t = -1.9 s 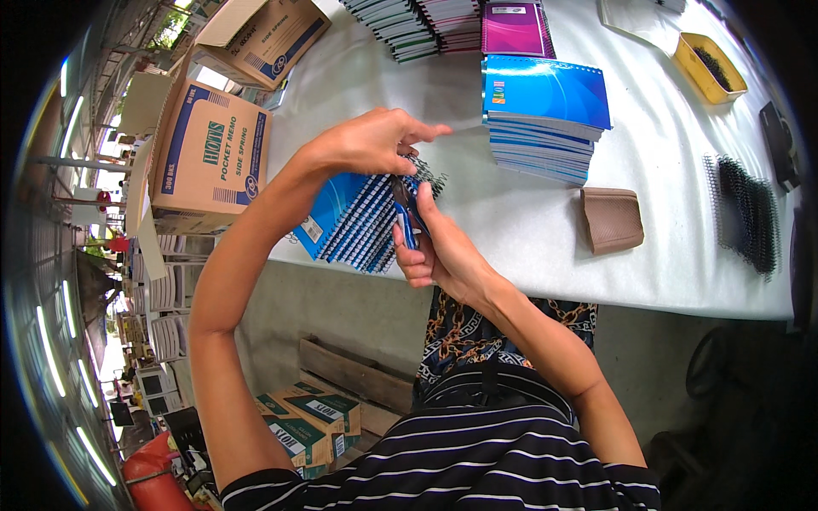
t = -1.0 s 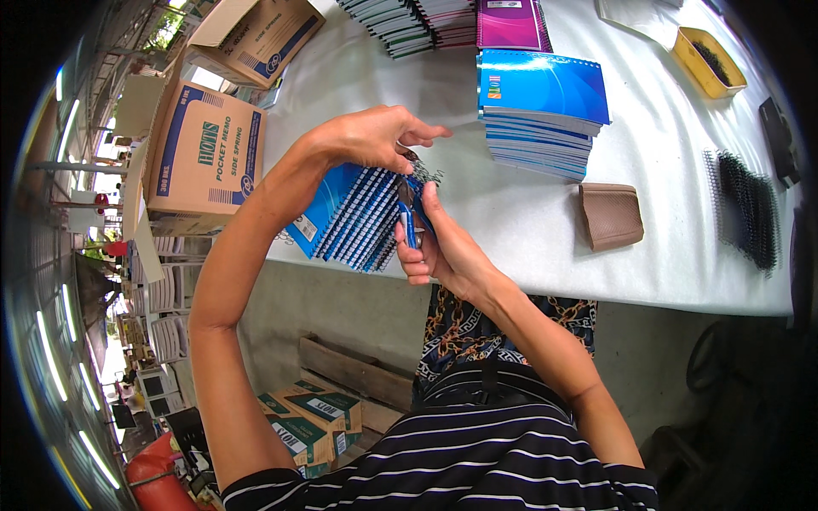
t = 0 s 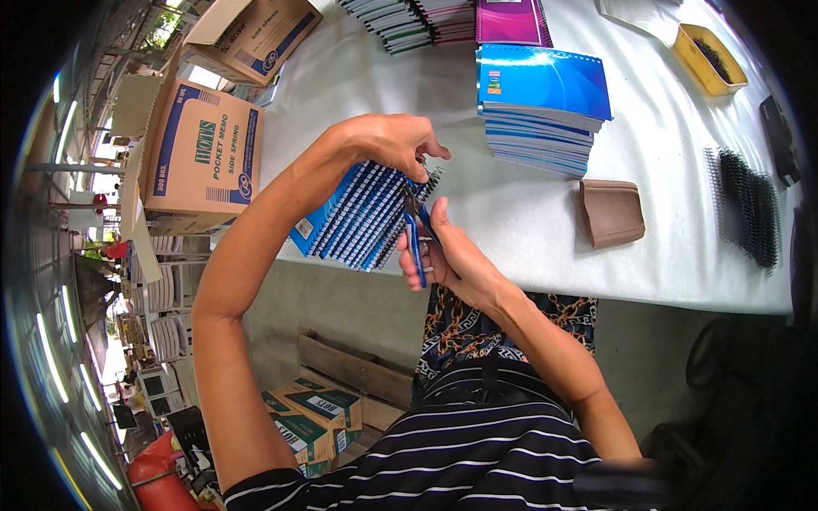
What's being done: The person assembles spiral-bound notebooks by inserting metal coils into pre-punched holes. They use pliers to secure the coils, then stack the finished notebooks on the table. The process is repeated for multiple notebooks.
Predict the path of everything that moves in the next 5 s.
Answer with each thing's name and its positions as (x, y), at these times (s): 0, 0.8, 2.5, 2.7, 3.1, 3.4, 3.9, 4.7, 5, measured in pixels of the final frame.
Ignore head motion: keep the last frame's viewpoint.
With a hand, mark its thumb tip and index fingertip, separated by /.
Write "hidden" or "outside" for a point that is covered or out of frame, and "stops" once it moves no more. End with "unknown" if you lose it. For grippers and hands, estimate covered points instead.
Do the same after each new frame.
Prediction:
blue-handled pliers: (415, 226) (423, 227) (417, 230) (419, 219) (426, 228) (427, 224) (436, 217) (436, 221) (435, 228)
right hand: (441, 194)/(406, 247) (446, 199)/(418, 254) (439, 191)/(408, 245) (441, 193)/(411, 243) (449, 197)/(416, 247) (446, 191)/(416, 243) (453, 188)/(425, 238) (449, 188)/(424, 241) (449, 194)/(423, 248)

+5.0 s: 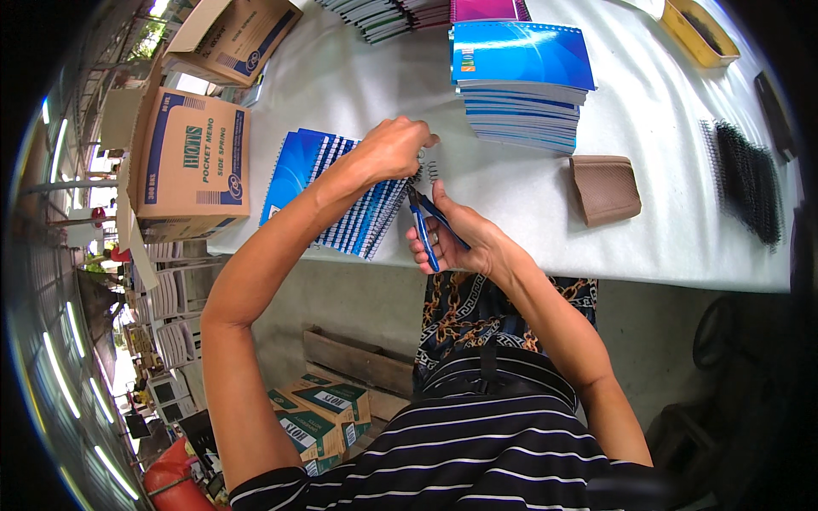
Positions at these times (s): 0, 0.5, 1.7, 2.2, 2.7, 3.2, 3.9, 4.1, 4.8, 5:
blue-handled pliers: (422, 215) (422, 217) (433, 217) (545, 179) (558, 188) stops
bunch of black coil offcuts: (426, 166) (427, 167) (430, 173) (484, 177) (456, 197) hidden hidden hidden hidden hidden
left hand: (405, 160)/(432, 137) (406, 160)/(432, 137) (409, 157)/(437, 138) (473, 183)/(485, 139) (397, 287)/(390, 259) (389, 273)/(331, 262) (373, 252)/(322, 248) (371, 256)/(322, 254) (312, 236)/(319, 218) (328, 230)/(332, 217)
right hand: (435, 180)/(412, 236) (434, 182)/(412, 237) (443, 186)/(435, 238) (518, 212)/(553, 157) (447, 216)/(452, 195) (481, 197)/(471, 185) unknown

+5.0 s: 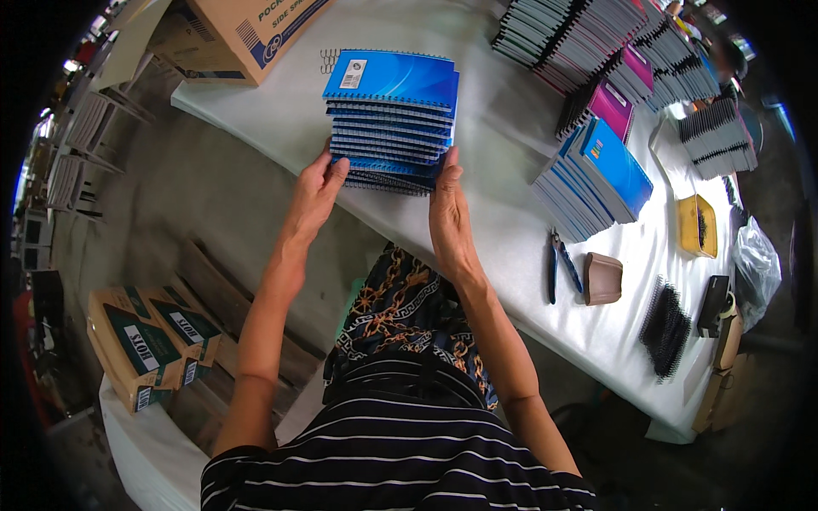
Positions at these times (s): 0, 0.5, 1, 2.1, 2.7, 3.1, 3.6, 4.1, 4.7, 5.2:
blue-handled pliers: (560, 258) (560, 258) (534, 251) (458, 170) (454, 170) (445, 185) (455, 175) (452, 176) (462, 170) (445, 178)
stack of blue spiral notebooks with barcode on top: (391, 120) (394, 118) (389, 123) (403, 128) stops
left hand: (348, 158)/(348, 150) (349, 175)/(342, 142) (430, 77)/(435, 58) (449, 73)/(455, 61) (450, 73)/(458, 59) (448, 77)/(455, 58) (452, 74)/(460, 65) (457, 77)/(466, 72) (450, 73)/(458, 62) (453, 75)/(462, 65)
right hand: (450, 171)/(451, 147) (435, 193)/(456, 141) (536, 267)/(542, 240) (469, 187)/(448, 176) (468, 186)/(450, 177) (464, 193)/(464, 188) (483, 182)/(455, 178) (471, 179)/(460, 172) (491, 178)/(462, 172) (473, 182)/(459, 174)

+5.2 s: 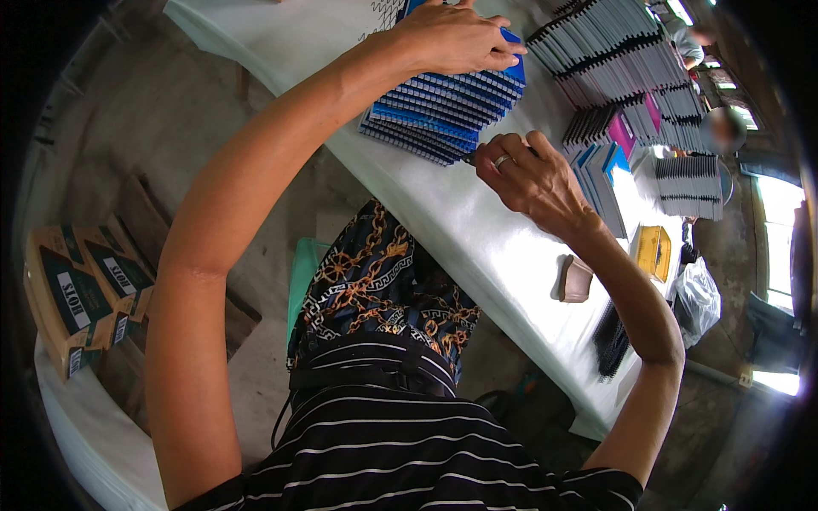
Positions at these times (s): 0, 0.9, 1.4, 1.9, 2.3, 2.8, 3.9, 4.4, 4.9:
blue-handled pliers: (483, 157) (499, 150) (480, 157) (503, 143) (507, 151) (486, 156) (500, 136) (514, 123) (489, 136)
left hand: (517, 62)/(519, 55) (516, 59)/(512, 56) (515, 58)/(517, 53) (513, 58)/(514, 48) (510, 60)/(511, 49) (512, 61)/(516, 48) (513, 61)/(507, 53) (511, 62)/(502, 58) (510, 63)/(500, 58)
right hand: (500, 168)/(490, 156) (516, 166)/(492, 153) (508, 179)/(509, 168) (513, 156)/(499, 144) (515, 165)/(504, 151) (507, 172)/(511, 163) (517, 139)/(510, 131) (530, 137)/(512, 122) (520, 161)/(517, 145)

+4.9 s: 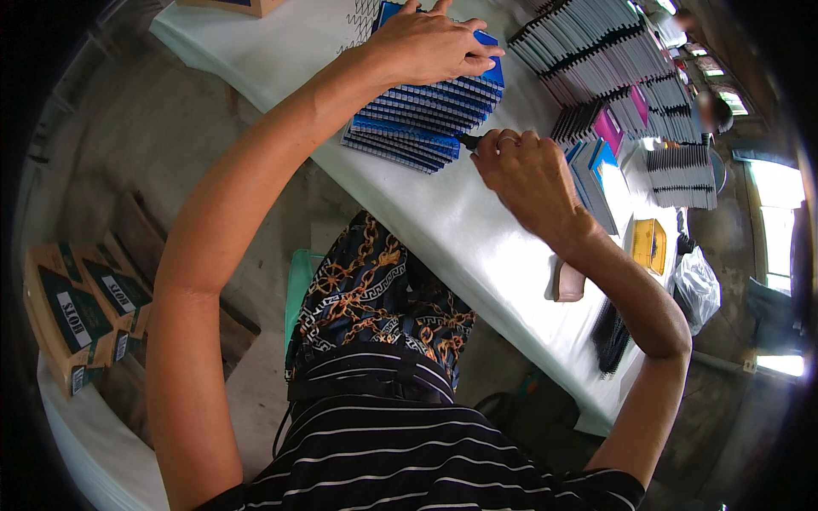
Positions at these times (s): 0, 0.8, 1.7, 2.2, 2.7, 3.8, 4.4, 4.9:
blue-handled pliers: (476, 142) (486, 134) (519, 128) (503, 126) (522, 107) (525, 112) (531, 103) (549, 88)
left hand: (493, 67)/(484, 62) (489, 64)/(491, 54) (492, 64)/(490, 53) (488, 67)/(483, 59) (488, 64)/(490, 46) (491, 68)/(491, 53) (487, 72)/(492, 54) (485, 92)/(484, 54)
right hand: (508, 165)/(504, 149) (514, 155)/(518, 135) (531, 142)/(518, 124) (534, 151)/(531, 136) (544, 118)/(526, 107) (545, 122)/(541, 112) (556, 117)/(548, 102) (569, 114)/(549, 64)

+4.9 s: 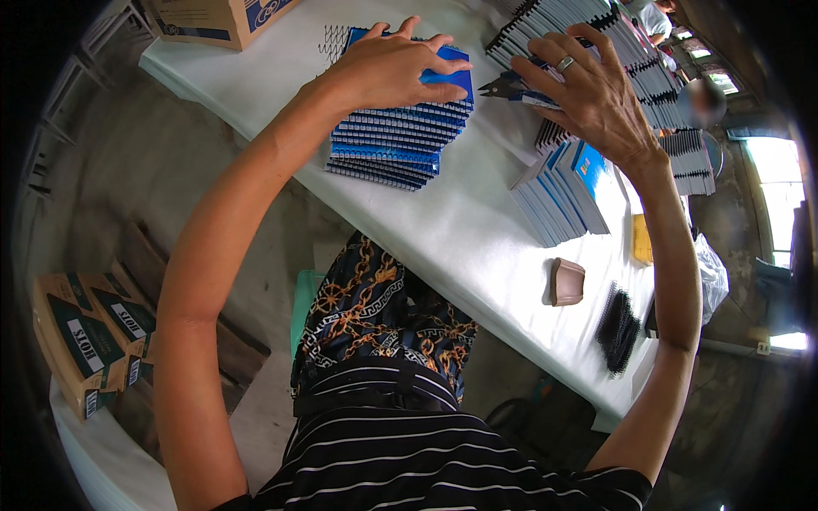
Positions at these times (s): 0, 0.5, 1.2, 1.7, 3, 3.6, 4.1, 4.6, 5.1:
blue-handled pliers: (518, 91) (499, 103) (506, 246) (504, 257) (504, 257) (504, 257) (504, 257) (504, 257) (515, 238)
stack of blue spiral notebooks with barcode on top: (400, 115) (401, 116) (389, 104) (375, 103) (442, 145) (424, 137) (421, 132) (418, 125) (473, 157)
left hand: (456, 103)/(453, 64) (455, 110)/(457, 70) (478, 5)/(450, 2) (381, 53)/(365, 91) (530, 97)/(483, 85) (462, 71)/(417, 109) (449, 65)/(415, 109) (443, 71)/(419, 95) (470, 161)/(457, 133)
right hand: (542, 114)/(514, 66) (520, 113)/(512, 105) (457, 265)/(493, 234) (445, 173)/(400, 179) (335, 217)/(367, 170) (349, 239)/(371, 230) (365, 245)/(390, 211) (417, 186)/(468, 142) (503, 252)/(512, 234)

